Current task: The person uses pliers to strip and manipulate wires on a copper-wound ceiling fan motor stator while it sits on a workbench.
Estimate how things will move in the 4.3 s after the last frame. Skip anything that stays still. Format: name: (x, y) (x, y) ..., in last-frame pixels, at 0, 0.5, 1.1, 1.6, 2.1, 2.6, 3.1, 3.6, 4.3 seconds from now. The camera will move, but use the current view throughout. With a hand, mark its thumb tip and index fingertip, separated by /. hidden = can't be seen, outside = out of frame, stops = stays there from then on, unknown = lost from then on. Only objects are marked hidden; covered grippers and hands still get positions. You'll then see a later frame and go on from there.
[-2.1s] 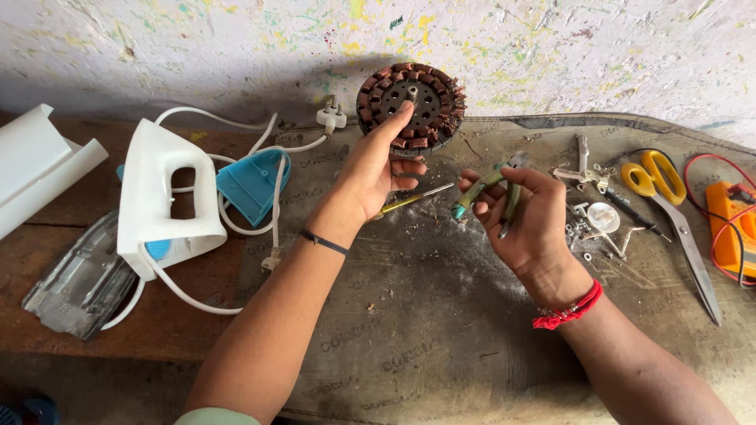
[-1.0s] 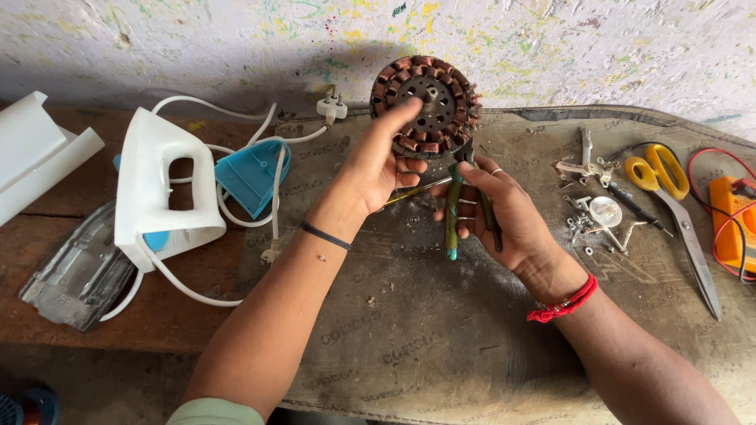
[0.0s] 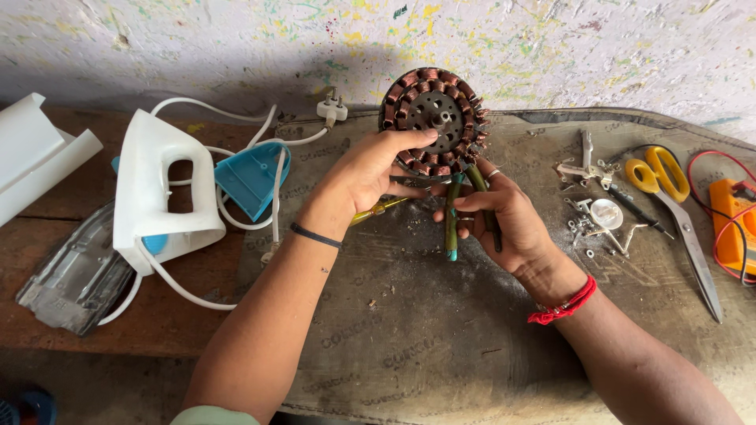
copper-wound fan stator: (432, 120) (438, 118) (434, 118) (392, 89) (393, 97) (400, 102) (402, 102) (402, 94) (400, 79)
green-handled cutting pliers: (468, 192) (473, 189) (477, 188) (464, 185) (449, 200) (450, 202) (451, 201) (456, 197) (452, 179)
left hand: (433, 135)/(436, 141) (435, 139)/(441, 144) (439, 140)/(441, 141) (402, 108)/(405, 106) (402, 117)/(404, 113) (410, 122)/(409, 119) (413, 124)/(410, 127) (417, 120)/(416, 114) (409, 107)/(414, 103)
right hand: (461, 201)/(449, 161) (464, 193)/(454, 158) (482, 204)/(458, 150) (471, 219)/(453, 148) (461, 230)/(440, 168) (458, 223)/(446, 169) (466, 227)/(447, 171) (440, 221)/(435, 219) (413, 224)/(451, 227)

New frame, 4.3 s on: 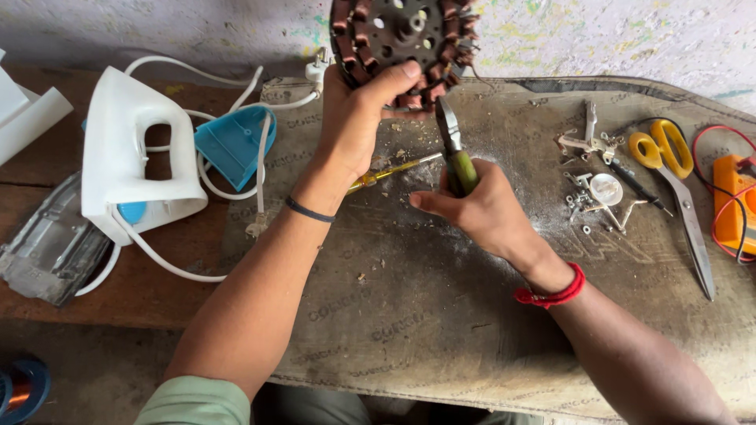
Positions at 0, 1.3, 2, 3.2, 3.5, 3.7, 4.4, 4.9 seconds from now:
left hand: (413, 71)/(418, 67) (413, 69)/(411, 56) (419, 74)/(411, 79) (409, 63)/(406, 46) (410, 65)/(410, 45) (411, 62)/(409, 39) (408, 61)/(408, 50) (406, 55)/(406, 50)
right hand: (413, 201)/(453, 205) (459, 200)/(438, 173) (459, 204)/(438, 185) (436, 182)/(429, 187) (409, 198)/(441, 209) (416, 192)/(446, 202) (463, 192)/(436, 168) (460, 192)/(435, 170)

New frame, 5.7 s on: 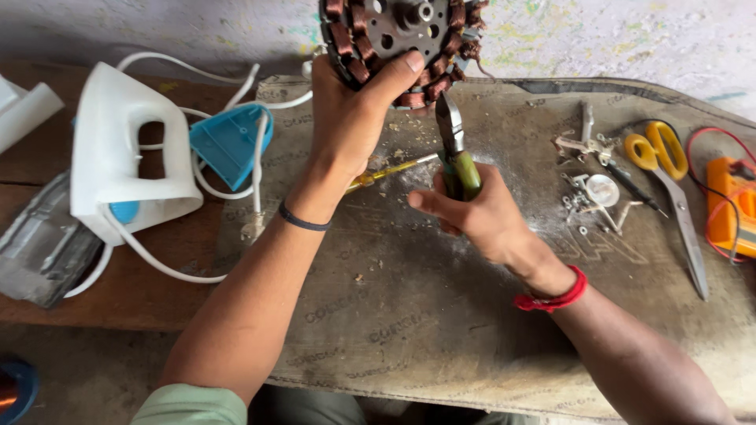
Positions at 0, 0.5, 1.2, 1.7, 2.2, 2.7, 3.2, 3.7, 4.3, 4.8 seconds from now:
copper-wound fan stator: (399, 34) (396, 37) (408, 43) (403, 41) (413, 43) (411, 41) (409, 36) (407, 41) (416, 46) (418, 42)
green-handled cutting pliers: (457, 155) (456, 155) (457, 162) (457, 159) (456, 161) (454, 168) (457, 163) (453, 169) stops
left hand: (414, 60)/(413, 51) (411, 66)/(408, 58) (417, 71)/(411, 84) (418, 68)/(410, 70) (422, 74)/(411, 91) (420, 76)/(419, 79) (415, 69)/(419, 61) (416, 74)/(417, 77) (422, 85)/(420, 87) (423, 79)/(423, 79)
right hand: (415, 201)/(446, 207) (456, 196)/(436, 177) (462, 202)/(439, 192) (413, 202)/(451, 210) (466, 201)/(439, 180) (434, 201)/(434, 206) (424, 200)/(450, 204) (456, 210)/(429, 185) (456, 209)/(432, 196) (419, 208)/(435, 205)

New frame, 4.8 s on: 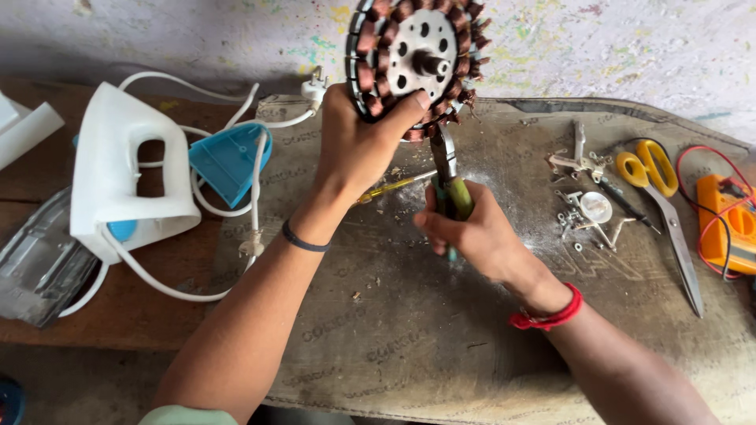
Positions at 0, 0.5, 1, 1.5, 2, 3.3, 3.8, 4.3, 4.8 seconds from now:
copper-wound fan stator: (415, 61) (404, 59) (404, 60) (406, 63) (409, 55) (397, 56) (393, 54) (394, 58) (407, 65)
green-handled cutting pliers: (450, 184) (450, 179) (452, 180) (455, 181) (466, 164) (451, 174) (450, 164) (451, 172) (453, 176)
left hand: (420, 97)/(419, 96) (412, 92)/(411, 101) (416, 91)/(416, 97) (417, 93)/(415, 97) (420, 91)/(424, 81) (410, 86)/(408, 93) (405, 78)/(404, 81) (406, 85)/(402, 99) (415, 96)/(411, 112)
right hand: (416, 222)/(432, 218) (451, 213)/(428, 193) (454, 214)/(432, 198) (417, 222)/(447, 226) (453, 197)/(460, 178) (413, 218)/(437, 221) (425, 201)/(443, 203) (458, 216)/(428, 185) (441, 211)/(433, 204)

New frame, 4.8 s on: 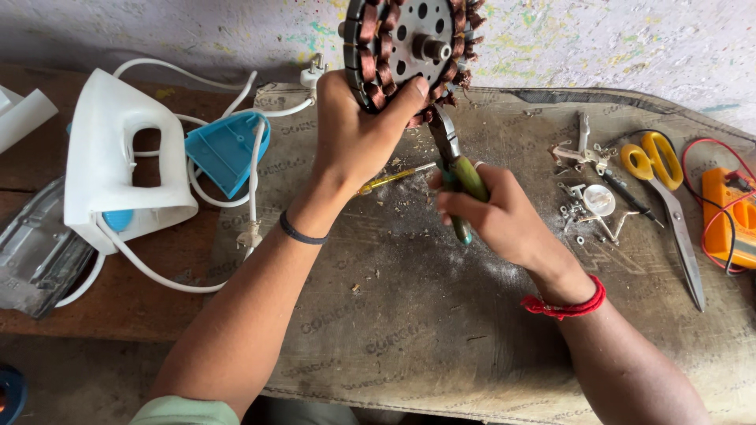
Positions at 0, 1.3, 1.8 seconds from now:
copper-wound fan stator: (411, 50) (399, 43) (397, 42)
left hand: (419, 83)/(414, 99) (408, 79)/(411, 83) (407, 75)/(410, 70)
right hand: (443, 202)/(435, 196) (476, 186)/(461, 168) (461, 217)/(426, 172)

